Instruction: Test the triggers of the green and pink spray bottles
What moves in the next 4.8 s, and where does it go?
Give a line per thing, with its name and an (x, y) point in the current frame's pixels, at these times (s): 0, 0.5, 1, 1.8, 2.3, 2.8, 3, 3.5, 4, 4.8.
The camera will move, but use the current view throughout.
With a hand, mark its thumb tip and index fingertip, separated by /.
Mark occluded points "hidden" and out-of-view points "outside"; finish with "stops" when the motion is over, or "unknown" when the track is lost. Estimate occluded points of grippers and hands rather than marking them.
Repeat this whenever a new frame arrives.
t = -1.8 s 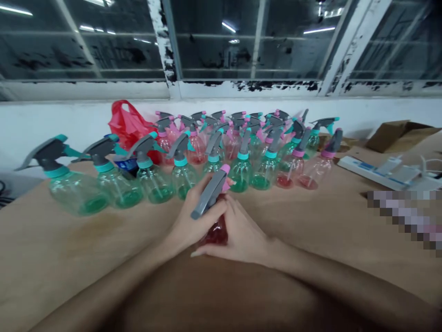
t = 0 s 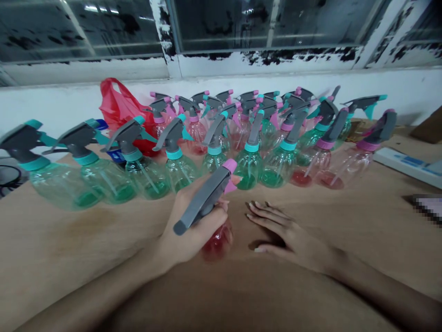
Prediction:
left hand: (222, 205)/(230, 202) (222, 202)/(227, 203) (224, 203)/(227, 205) (221, 207)/(228, 203) (222, 203)/(227, 207) stops

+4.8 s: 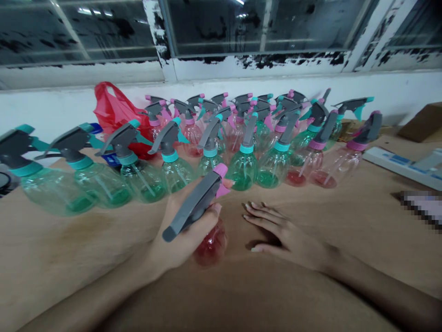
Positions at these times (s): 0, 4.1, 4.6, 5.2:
left hand: (216, 204)/(221, 207) (220, 202)/(222, 199) (214, 205)/(220, 196) (301, 201)/(303, 184)
right hand: (257, 251)/(244, 216) (257, 251)/(244, 216) (256, 253)/(244, 216) (285, 273)/(276, 213)

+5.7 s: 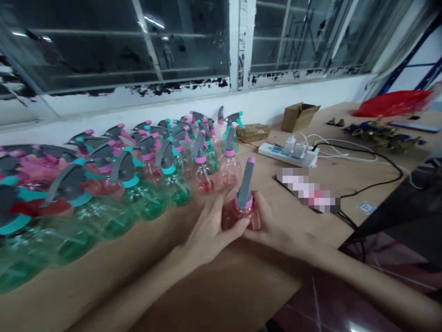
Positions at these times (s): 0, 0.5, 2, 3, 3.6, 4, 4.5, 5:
pink spray bottle with grey trigger head: (242, 205) (261, 162) (223, 181) stops
green spray bottle with grey trigger head: outside outside outside outside outside outside (65, 313) (61, 314)
left hand: (244, 221)/(235, 187) (226, 236)/(229, 214) outside/(62, 331) outside outside outside/(28, 301) (93, 286)/(102, 252) (93, 289)/(105, 274)
right hand: (236, 230)/(239, 202) (256, 173)/(261, 158) (52, 308)/(40, 288) outside outside outside/(71, 297) outside/(91, 272) outside/(80, 275)

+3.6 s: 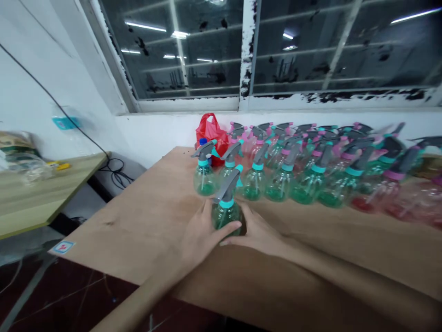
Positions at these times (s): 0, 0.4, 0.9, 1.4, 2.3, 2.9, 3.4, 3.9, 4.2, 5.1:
green spray bottle with grey trigger head: (227, 210) (294, 219) (320, 213) (329, 208) (327, 206) (340, 202) (331, 204) (338, 204) (335, 205) (339, 205)
left hand: (240, 225)/(226, 200) (300, 221)/(285, 196) (324, 209)/(320, 193) (323, 211)/(324, 207) (323, 210)/(320, 186) (327, 209)/(324, 199) (320, 208)/(318, 198) (327, 210)/(330, 202) (321, 214)/(332, 205) (320, 214)/(332, 202)
right hand: (226, 243)/(230, 199) (279, 253)/(277, 208) (300, 252)/(292, 201) (300, 252)/(297, 198) (314, 233)/(303, 211) stops

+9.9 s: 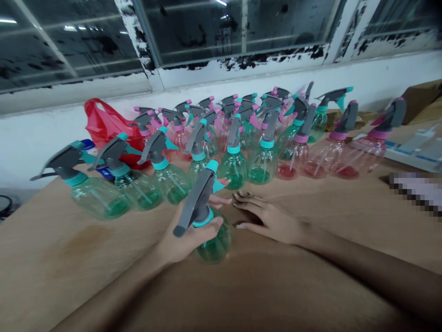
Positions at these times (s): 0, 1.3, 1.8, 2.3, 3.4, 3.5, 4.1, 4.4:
green spray bottle with grey trigger head: (208, 227) (208, 227) (208, 227) (208, 227) (209, 224) (209, 223) (144, 258) (53, 296)
left hand: (223, 216)/(233, 204) (224, 218)/(236, 205) (225, 216)/(234, 214) (225, 214)/(231, 205) (225, 208)/(231, 211) (225, 208)/(231, 211) (163, 240)/(170, 234) (69, 265)/(86, 245)
right hand: (241, 229)/(232, 204) (241, 229)/(232, 204) (241, 229)/(232, 205) (241, 229)/(233, 204) (240, 229)/(233, 204) (240, 229)/(233, 204) (242, 228)/(234, 208) (229, 231)/(225, 213)

